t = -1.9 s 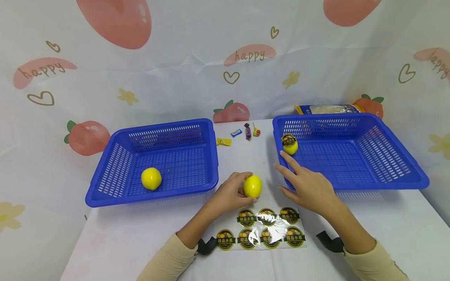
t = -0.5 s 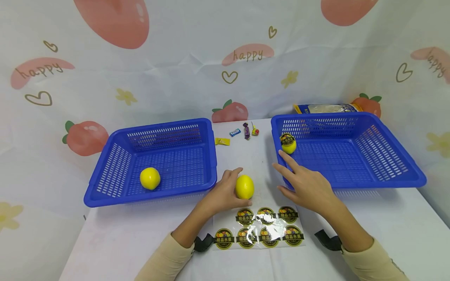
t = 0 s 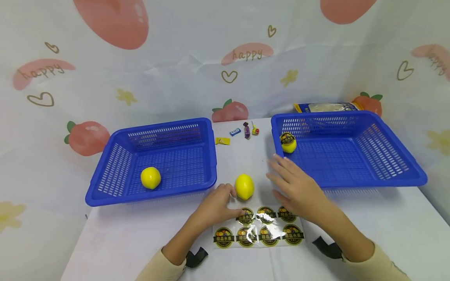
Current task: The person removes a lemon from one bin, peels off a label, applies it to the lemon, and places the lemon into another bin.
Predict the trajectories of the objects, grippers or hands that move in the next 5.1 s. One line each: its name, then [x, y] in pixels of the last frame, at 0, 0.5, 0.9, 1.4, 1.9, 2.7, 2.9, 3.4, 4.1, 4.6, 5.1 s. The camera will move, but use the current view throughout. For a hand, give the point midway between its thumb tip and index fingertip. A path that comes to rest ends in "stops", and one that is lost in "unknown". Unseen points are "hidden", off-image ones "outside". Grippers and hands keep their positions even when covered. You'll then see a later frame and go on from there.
round black and gold label: [245, 216] [245, 216] [245, 216] [245, 216] [245, 216] [245, 219] [244, 213] [243, 201] [245, 189] stops
left hand: [238, 207] [240, 219] [241, 221] [241, 221] [241, 219] [240, 214] [238, 209] [235, 200] [238, 189] [240, 183] [239, 182]
right hand: [268, 186] [261, 221] [263, 229] [260, 230] [258, 230] [258, 230] [258, 230] [257, 230] [254, 210] [249, 188] [242, 184]

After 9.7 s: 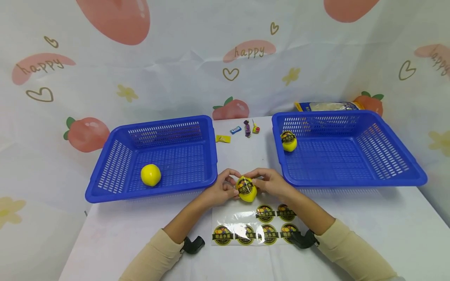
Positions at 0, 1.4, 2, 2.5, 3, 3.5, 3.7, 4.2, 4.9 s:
yellow lemon: [247, 190] [250, 187] [249, 188] [248, 189] [248, 190] [246, 187] [247, 184] [260, 167] [297, 153]
round black and gold label: [245, 186] [249, 186] [249, 185] [247, 187] [247, 187] [245, 184] [247, 181] [262, 165] [300, 149]
left hand: [238, 186] [239, 186] [235, 175] [222, 165] stops
right hand: [247, 180] [245, 187] [244, 187] [243, 189] [243, 189] [241, 188] [243, 184] [260, 167] [299, 150]

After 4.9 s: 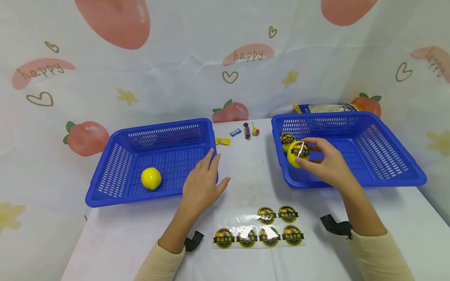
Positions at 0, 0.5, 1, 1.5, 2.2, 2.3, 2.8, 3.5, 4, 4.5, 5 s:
yellow lemon: [297, 155] [295, 166] [295, 168] [295, 168] [295, 165] [295, 164] [295, 164] hidden hidden hidden hidden
round black and gold label: [300, 151] [295, 164] [295, 164] [296, 165] [295, 162] [294, 159] [294, 160] hidden hidden hidden hidden
left hand: [222, 167] [222, 167] [221, 167] [221, 167] [221, 167] [221, 167] [222, 168] [166, 165] [153, 175] stops
right hand: [299, 152] [291, 164] [290, 163] [293, 166] [302, 162] [303, 160] [293, 153] [270, 171] stops

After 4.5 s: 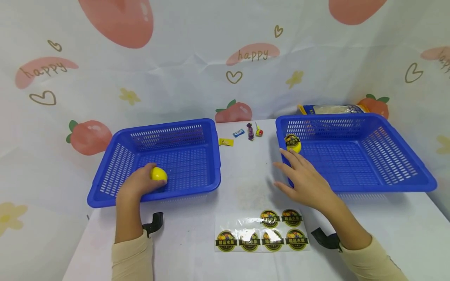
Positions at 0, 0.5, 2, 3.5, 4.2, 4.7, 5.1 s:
yellow lemon: [158, 176] [158, 176] [203, 172] [253, 185] stops
left hand: [156, 175] [157, 177] [205, 175] [257, 185] [254, 184] [252, 184] [254, 200]

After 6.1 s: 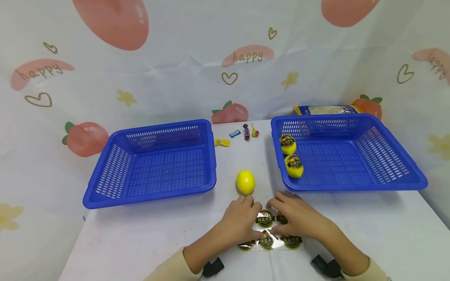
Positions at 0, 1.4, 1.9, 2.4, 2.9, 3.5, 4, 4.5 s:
round black and gold label: [264, 219] [267, 221] [256, 199] [257, 188] [254, 185] [249, 181] [249, 179] [247, 177]
left hand: [259, 226] [262, 223] [251, 201] [250, 187] [248, 181] [244, 178] stops
right hand: [268, 223] [269, 223] [269, 222] [268, 218] [258, 198] [254, 189] [254, 186] [253, 183]

